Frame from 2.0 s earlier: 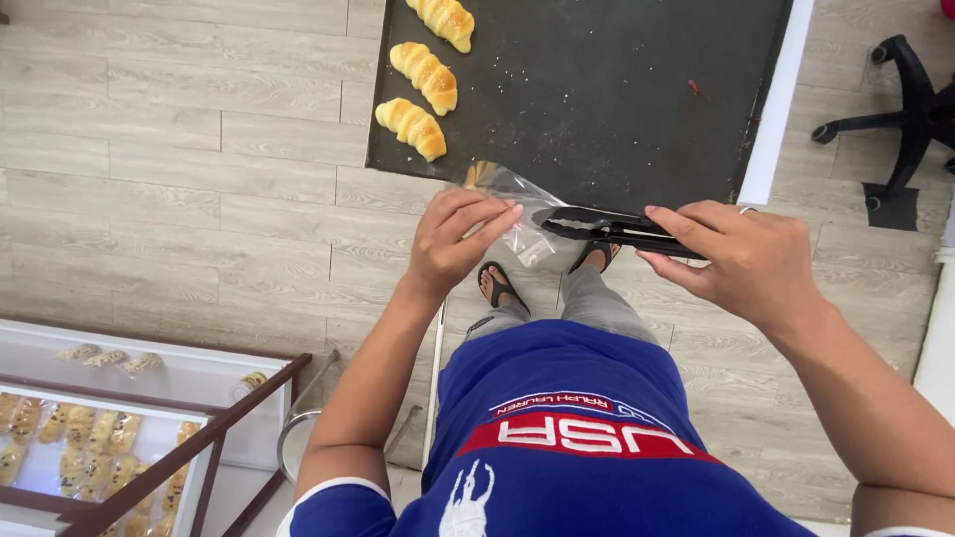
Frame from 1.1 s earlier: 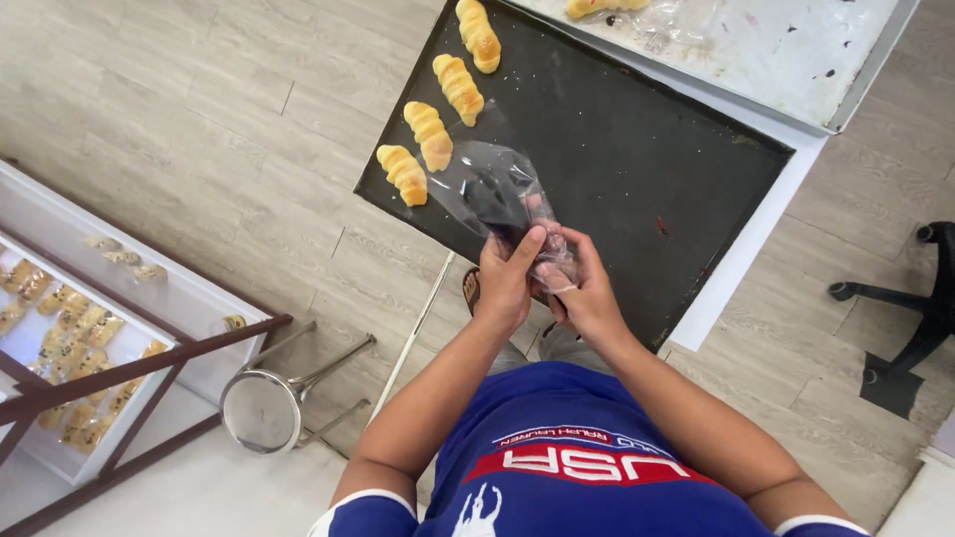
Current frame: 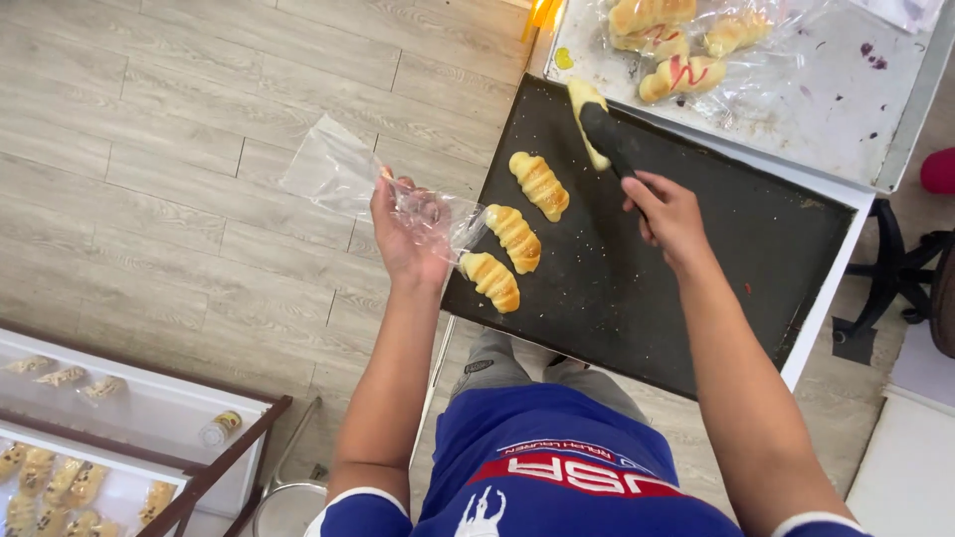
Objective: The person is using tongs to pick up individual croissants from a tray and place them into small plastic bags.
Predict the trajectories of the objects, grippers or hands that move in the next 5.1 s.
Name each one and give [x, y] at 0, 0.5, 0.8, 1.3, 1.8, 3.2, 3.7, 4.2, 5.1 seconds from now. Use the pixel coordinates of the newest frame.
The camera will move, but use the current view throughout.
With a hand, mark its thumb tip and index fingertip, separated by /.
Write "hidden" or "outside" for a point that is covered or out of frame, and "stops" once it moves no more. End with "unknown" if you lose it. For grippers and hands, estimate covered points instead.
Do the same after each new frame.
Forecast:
black tongs: [615, 154] [675, 291] [740, 314] [774, 358] [817, 344] hidden [729, 304] [715, 304] [747, 321]
golden croissant: [588, 122] [635, 230] [686, 222] [638, 244] outside hidden hidden hidden hidden
clear plastic bag: [380, 194] [581, 158] [664, 203] [651, 265] outside hidden hidden hidden hidden
clear plastic bag: hidden hidden hidden hidden hidden hidden [616, 293] [617, 303] [741, 279]
left hand: [379, 179]/[391, 171] [620, 182]/[588, 137] [712, 229]/[669, 200] [652, 245]/[649, 234] [891, 80]/[857, 77] [647, 401]/[649, 390] [663, 328]/[659, 318] [636, 329]/[626, 318] [769, 366]/[764, 338]
right hand: [627, 180]/[632, 175] [659, 312]/[690, 273] [718, 326]/[764, 288] [801, 398]/[783, 348] [839, 382]/[816, 361] unknown

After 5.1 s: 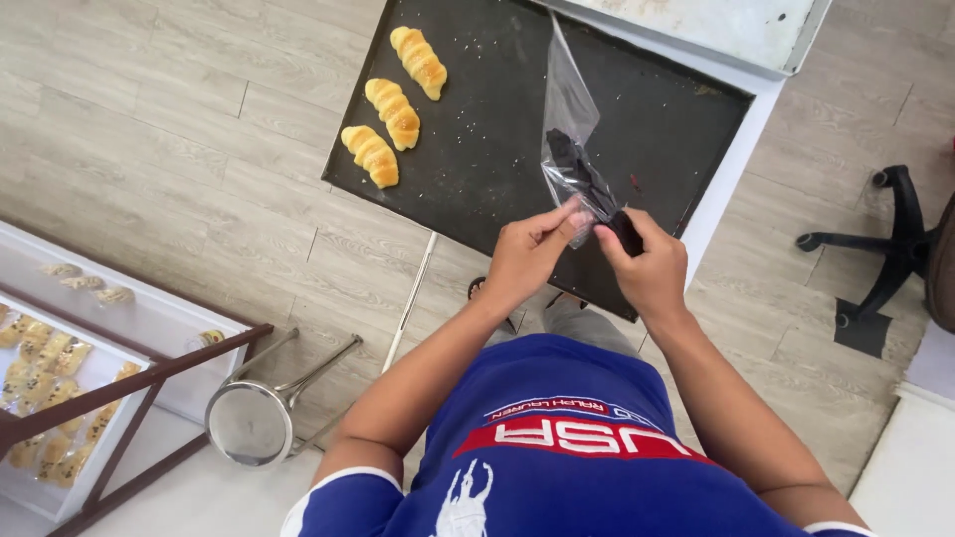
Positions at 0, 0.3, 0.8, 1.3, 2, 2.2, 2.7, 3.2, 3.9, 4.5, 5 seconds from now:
black tongs: [597, 194] [637, 192] [621, 224] [512, 170] [393, 151] [456, 126] [482, 129] [496, 135] [575, 181] [621, 210] [571, 298]
golden croissant: [419, 61] [419, 61] [419, 61] [419, 61] [419, 61] [419, 61] [434, 87] [451, 76] [479, 123] outside outside
clear plastic bag: [571, 134] [585, 128] [537, 159] [484, 151] [385, 131] [304, 127] [343, 84] [449, 49] [463, 103] [460, 5] outside
left hand: [582, 216]/[585, 191] [596, 195]/[595, 195] [558, 176]/[544, 161] [494, 131]/[489, 117] [317, 64]/[333, 64] [229, 61]/[253, 60] [269, 7]/[291, 9] [447, 44]/[446, 28] [496, 76]/[477, 72] outside unknown
right hand: [604, 220]/[618, 206] [660, 184]/[622, 229] [606, 214]/[604, 232] [517, 204]/[533, 190] [415, 174]/[428, 160] [441, 166]/[473, 134] [491, 151]/[503, 139] [487, 156]/[516, 126] [577, 221]/[601, 176] [618, 242]/[649, 220] [559, 321]/[579, 315]

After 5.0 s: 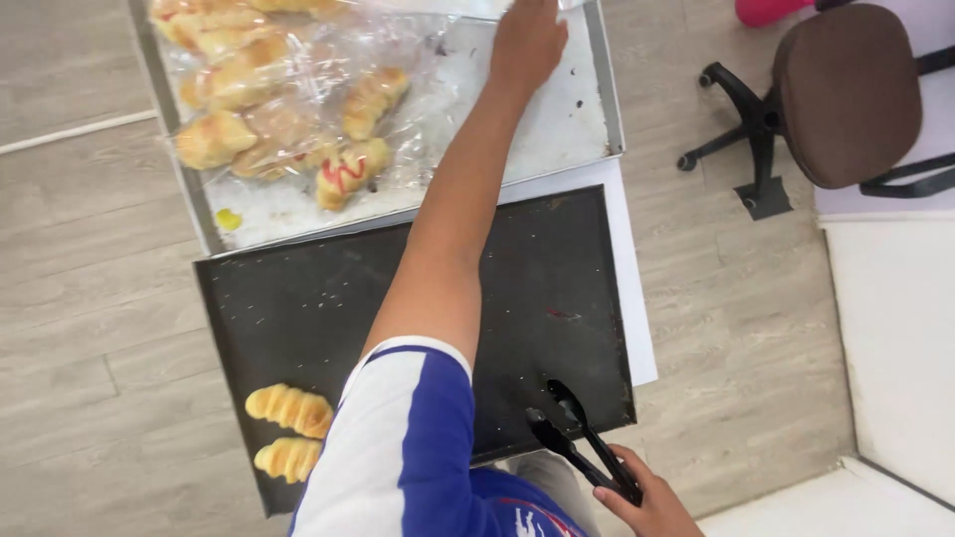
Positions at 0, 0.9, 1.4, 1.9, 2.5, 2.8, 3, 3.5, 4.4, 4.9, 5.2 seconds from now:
black tongs: [585, 443] [678, 378] [678, 390] [628, 364] outside outside outside outside outside [374, 427] [400, 431]
clear plastic bag: hidden hidden [456, 317] [545, 459] outside outside outside outside outside [101, 508] [87, 455]
small bunch of clear plastic bags: hidden hidden [473, 248] [508, 290] [525, 298] stops
right hand: [596, 486]/[601, 449] [712, 418]/[688, 374] [722, 411]/[678, 375] [623, 438]/[616, 381] outside/[564, 529] outside outside outside outside/[347, 498] [375, 458]/[393, 410] [405, 472]/[426, 418]

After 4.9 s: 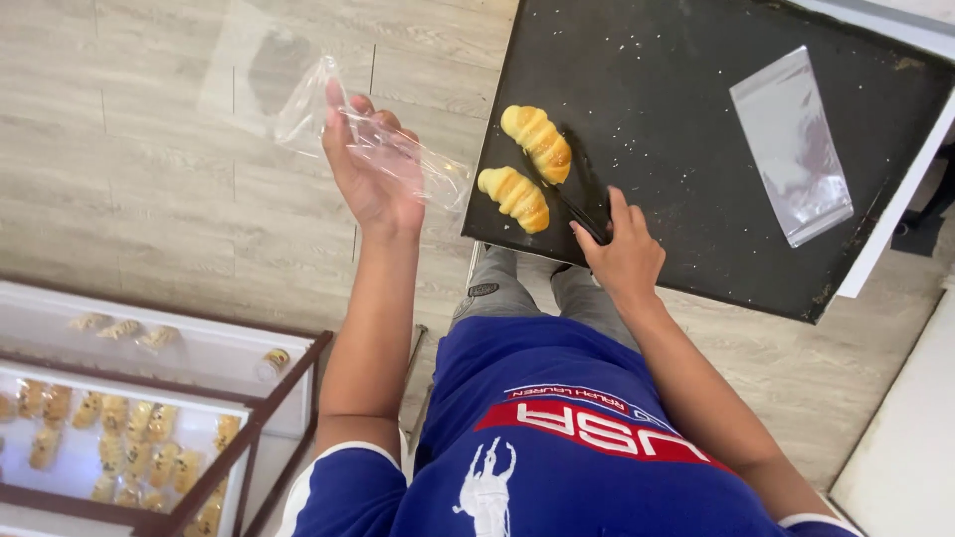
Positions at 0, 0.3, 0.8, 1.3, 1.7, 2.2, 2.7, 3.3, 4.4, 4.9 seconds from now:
black tongs: [585, 201] [621, 212] [605, 185] [607, 197] [649, 202] [786, 293] [882, 280] [913, 101] [815, 123] [719, 254]
golden croissant: [537, 143] [537, 143] [574, 131] [554, 78] [559, 62] outside hidden hidden hidden hidden
clear plastic bag: [351, 131] [384, 59] [426, 68] [553, 91] [595, 95] outside hidden hidden hidden hidden
clear plastic bag: hidden hidden hidden hidden hidden hidden [796, 205] [788, 222] [552, 224] [603, 237]
small bunch of clear plastic bags: [791, 145] [791, 145] [791, 145] [791, 145] [791, 145] [791, 145] [769, 131] [838, 153] [755, 175] [781, 175]
left hand: [333, 117]/[327, 90] [384, 53]/[389, 50] [423, 54]/[433, 54] [602, 115]/[580, 70] [627, 100]/[631, 85] outside [784, 178]/[809, 152] [741, 177]/[790, 179] [544, 211]/[559, 196] [590, 242]/[605, 228]
right hand: [574, 229]/[608, 196] [619, 247]/[644, 215] [604, 229]/[616, 209] [584, 218]/[646, 168] [635, 222]/[669, 190] [805, 334]/[806, 297] [924, 313]/[900, 284] [822, 187]/[864, 163] [749, 179]/[810, 168] [750, 287]/[756, 272]

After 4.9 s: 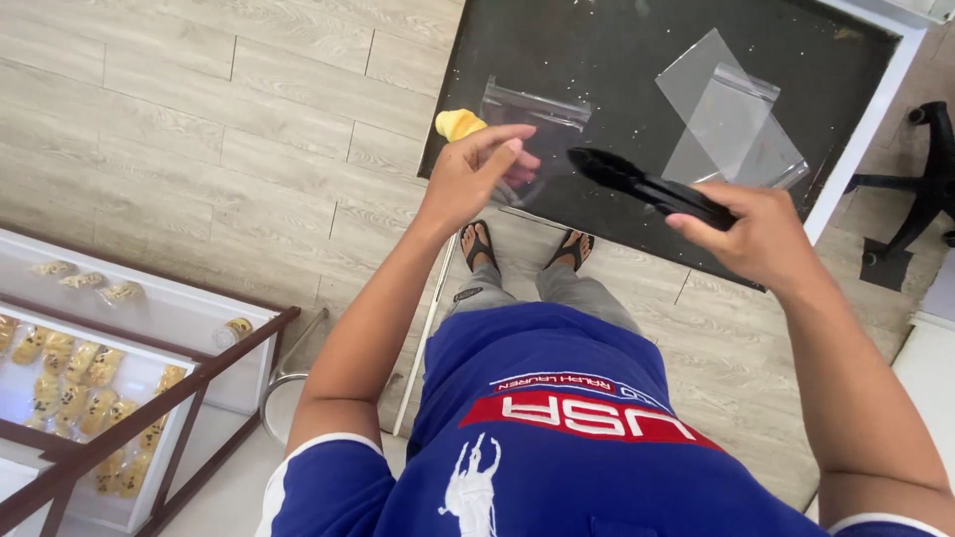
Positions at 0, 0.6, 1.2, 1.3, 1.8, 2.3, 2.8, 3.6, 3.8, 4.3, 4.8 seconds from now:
black tongs: [649, 186] [724, 203] [608, 196] [564, 190] [445, 194] [424, 177] [431, 198] [520, 186] [533, 207] [599, 196] [640, 196]
golden croissant: [464, 130] [464, 130] [464, 130] [464, 130] [464, 130] [464, 130] [464, 130] [483, 136] [485, 149] [529, 125] [511, 108]
clear plastic bag: [530, 142] [600, 209] [520, 163] [505, 164] [389, 148] [396, 116] [404, 129] [344, 77] [367, 56] [476, 74] [501, 96]
left hand: [515, 143]/[534, 136] [606, 216]/[627, 195] [573, 262]/[568, 246] [514, 243]/[513, 186] [400, 155]/[413, 109] [396, 122]/[418, 92] [375, 107]/[396, 83] [286, 32]/[308, 16] [319, 14]/outside [522, 69]/[454, 46] [561, 98]/[534, 64]
right hand: [675, 218]/[683, 207] [759, 218]/[773, 188] [615, 219]/[625, 164] [590, 231]/[591, 179] [487, 225]/[477, 188] [453, 212]/[454, 184] [455, 223]/[442, 221] [523, 212]/[549, 194] [542, 238]/[555, 212] [594, 230]/[620, 188] [632, 226]/[660, 166]

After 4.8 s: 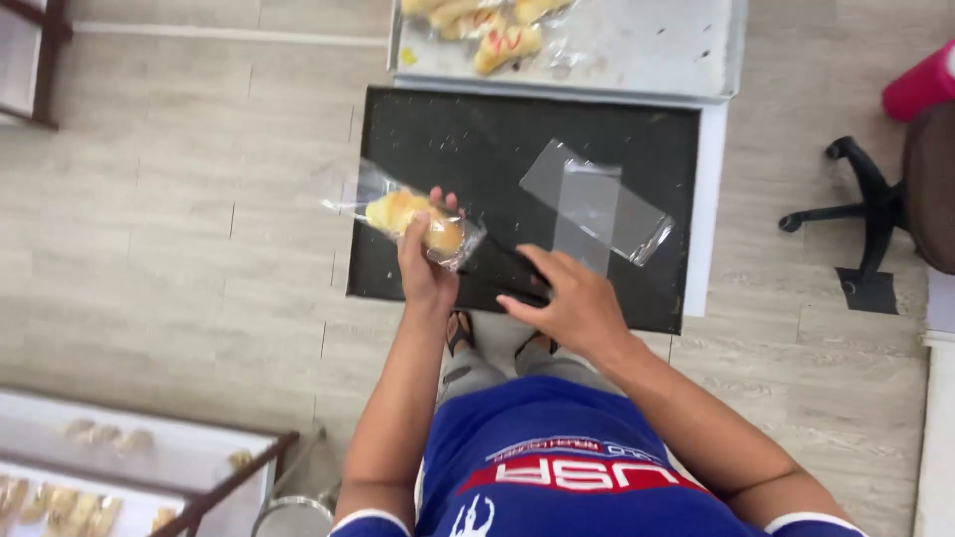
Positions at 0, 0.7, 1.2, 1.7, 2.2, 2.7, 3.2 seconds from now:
black tongs: [507, 273] [548, 283] [538, 345] [631, 346] [567, 254] [583, 247] [583, 247]
golden croissant: [415, 221] [390, 142] outside outside outside hidden hidden
clear plastic bag: [406, 213] [409, 149] outside outside outside hidden hidden
small bunch of clear plastic bags: [592, 209] [592, 209] [592, 209] [605, 211] [573, 134] [665, 148] hidden
left hand: [429, 209]/[413, 188] [418, 122]/[418, 106] [601, 46]/[622, 57] [573, 155]/[572, 150] [527, 139]/[542, 90] [549, 188]/[538, 128] [546, 334]/[539, 315]
right hand: [508, 299]/[519, 245] [541, 319]/[581, 276] [524, 383]/[558, 363] [628, 382]/[634, 360] [589, 285]/[595, 229] [656, 139]/[665, 123] unknown

